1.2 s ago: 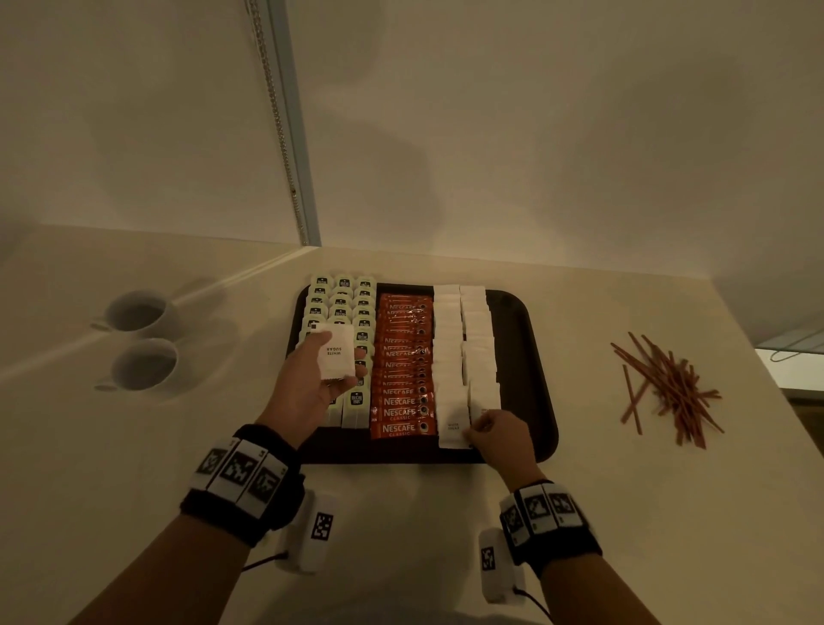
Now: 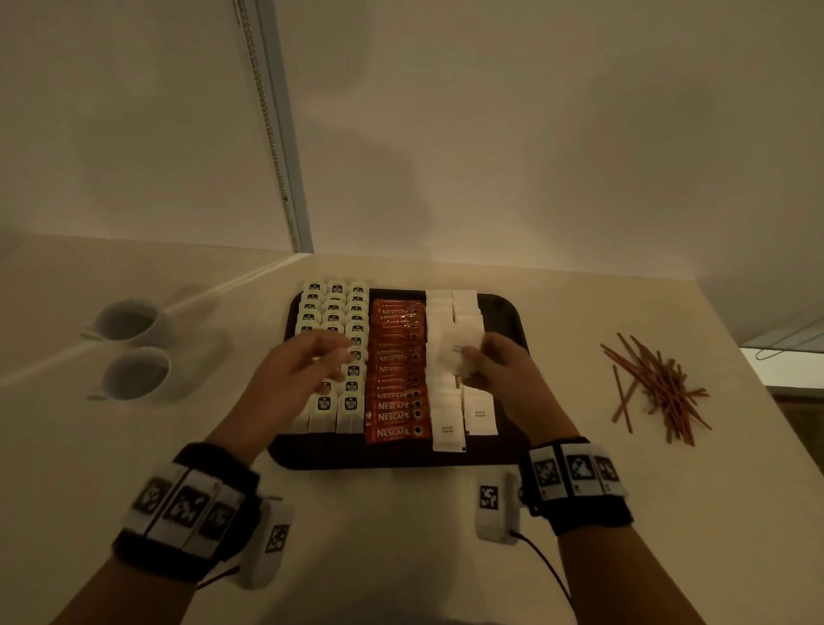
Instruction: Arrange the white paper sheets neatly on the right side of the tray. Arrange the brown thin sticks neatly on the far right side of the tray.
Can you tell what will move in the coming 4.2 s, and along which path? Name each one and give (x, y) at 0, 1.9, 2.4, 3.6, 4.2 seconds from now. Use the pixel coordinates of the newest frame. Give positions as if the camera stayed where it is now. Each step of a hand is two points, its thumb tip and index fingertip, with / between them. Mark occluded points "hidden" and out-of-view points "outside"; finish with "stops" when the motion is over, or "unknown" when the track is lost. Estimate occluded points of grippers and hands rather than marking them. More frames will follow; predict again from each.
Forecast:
white paper sachet: (457, 350) hidden (482, 432) stops

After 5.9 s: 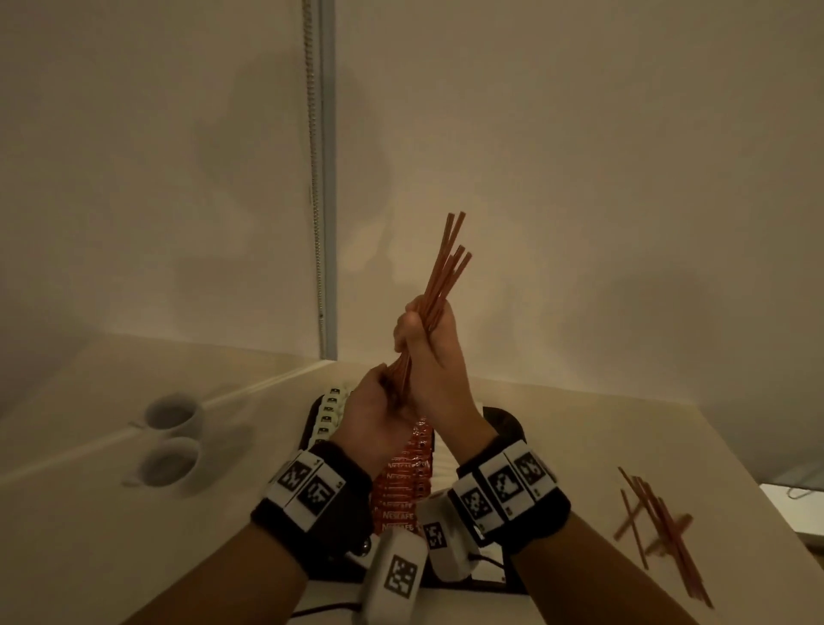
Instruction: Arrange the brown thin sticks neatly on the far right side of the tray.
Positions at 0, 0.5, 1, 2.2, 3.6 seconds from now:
bundle of brown thin sticks: (429, 307) (399, 327) (362, 348) (406, 405) hidden
left hand: (393, 371)/(410, 371) (350, 331)/(400, 336) (370, 335)/(386, 350) (422, 367)/(432, 381) unknown
right hand: (410, 312)/(404, 310) (384, 342)/(373, 327) (371, 404)/(377, 367) (394, 460)/(381, 345) unknown

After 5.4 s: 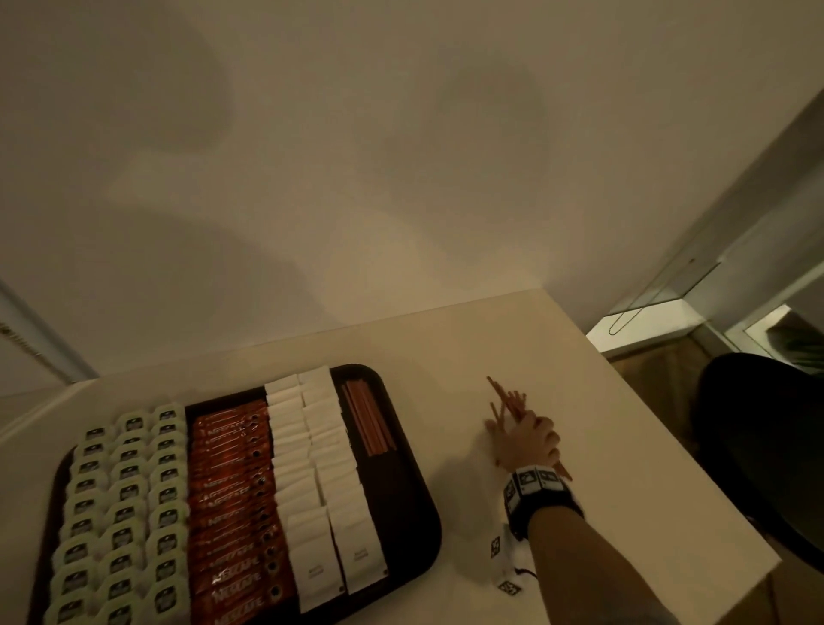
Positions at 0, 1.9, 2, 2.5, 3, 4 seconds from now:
bundle of brown thin sticks: hidden hidden (128, 267) outside outside outside

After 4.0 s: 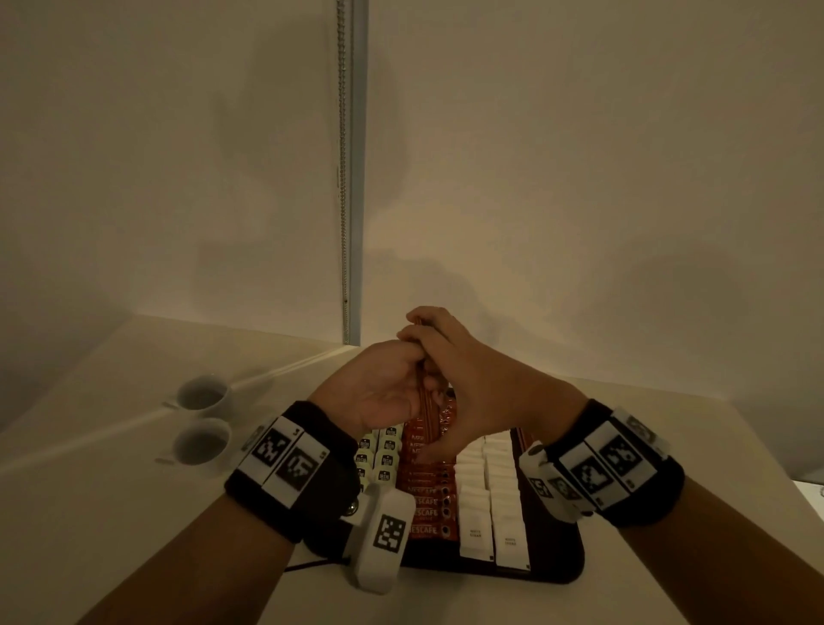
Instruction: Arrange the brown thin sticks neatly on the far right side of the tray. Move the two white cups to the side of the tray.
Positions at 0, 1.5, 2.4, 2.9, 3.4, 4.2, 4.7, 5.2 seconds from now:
bundle of brown thin sticks: (429, 387) hidden hidden hidden (539, 457) stops

